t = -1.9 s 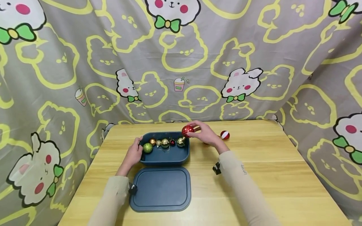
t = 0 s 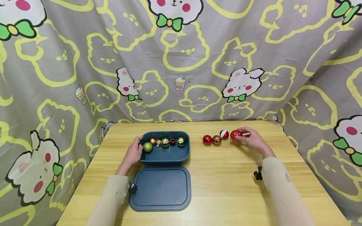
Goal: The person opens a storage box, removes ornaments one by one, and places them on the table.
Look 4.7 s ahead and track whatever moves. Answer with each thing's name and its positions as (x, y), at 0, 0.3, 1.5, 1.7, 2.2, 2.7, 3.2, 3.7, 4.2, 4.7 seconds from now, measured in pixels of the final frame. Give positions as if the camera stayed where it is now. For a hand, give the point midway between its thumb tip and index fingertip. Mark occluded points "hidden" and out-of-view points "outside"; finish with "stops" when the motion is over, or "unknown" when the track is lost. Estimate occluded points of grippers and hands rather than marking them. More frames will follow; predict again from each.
shiny gold ornament: (165, 143) (165, 143) (165, 143) (165, 143) (165, 143) (165, 143) (164, 143) (165, 144) (166, 142) (177, 136)
right hand: (238, 134) (237, 136) (236, 124) (224, 123) (187, 130) (167, 138) (161, 144) (162, 146) (163, 142) (174, 137)

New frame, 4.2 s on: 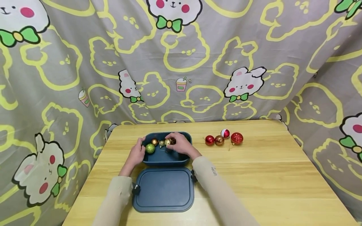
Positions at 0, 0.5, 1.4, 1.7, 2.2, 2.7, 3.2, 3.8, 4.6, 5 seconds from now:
shiny gold ornament: (168, 143) (179, 137) (199, 131) (209, 130) (225, 127) (240, 127) (248, 130) (250, 136) (248, 139) (248, 139)
right hand: (165, 143) (176, 137) (198, 130) (208, 129) (225, 127) (240, 126) (248, 129) (250, 135) (248, 138) (248, 138)

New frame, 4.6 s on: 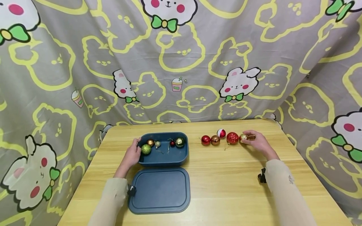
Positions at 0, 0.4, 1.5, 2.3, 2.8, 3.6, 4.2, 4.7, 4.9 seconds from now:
right hand: (244, 137) (243, 137) (241, 128) (209, 128) (192, 133) (165, 139) (150, 147) (144, 152) (143, 155)

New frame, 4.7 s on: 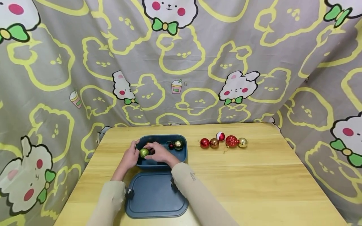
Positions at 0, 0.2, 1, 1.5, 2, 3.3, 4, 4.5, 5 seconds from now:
green glitter ornament: (144, 153) (144, 155) (144, 161) (146, 158) (149, 152) (180, 142) (201, 142) (206, 147) (207, 151)
right hand: (143, 155) (142, 157) (140, 164) (142, 159) (145, 153) (178, 141) (199, 142) (205, 147) (206, 151)

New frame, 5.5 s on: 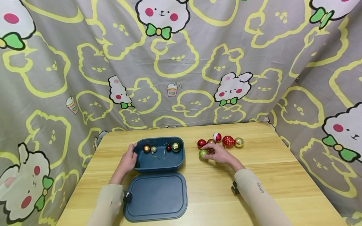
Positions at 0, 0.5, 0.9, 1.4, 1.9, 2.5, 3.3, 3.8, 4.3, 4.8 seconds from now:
right hand: (202, 154) (203, 154) (205, 154) (204, 146) (190, 144) (178, 143) (173, 147) (172, 150) stops

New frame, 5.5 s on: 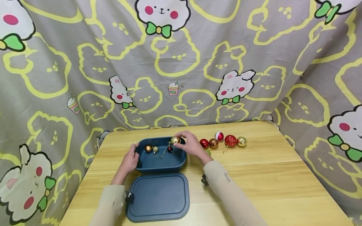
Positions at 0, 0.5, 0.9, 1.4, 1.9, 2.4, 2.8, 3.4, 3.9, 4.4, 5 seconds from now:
shiny gold ornament: (175, 141) (178, 139) (184, 138) (198, 137) (211, 138) (218, 141) (219, 146) (218, 149) (217, 151) stops
right hand: (174, 142) (178, 139) (185, 139) (198, 138) (212, 138) (219, 142) (220, 146) (219, 150) (218, 152) stops

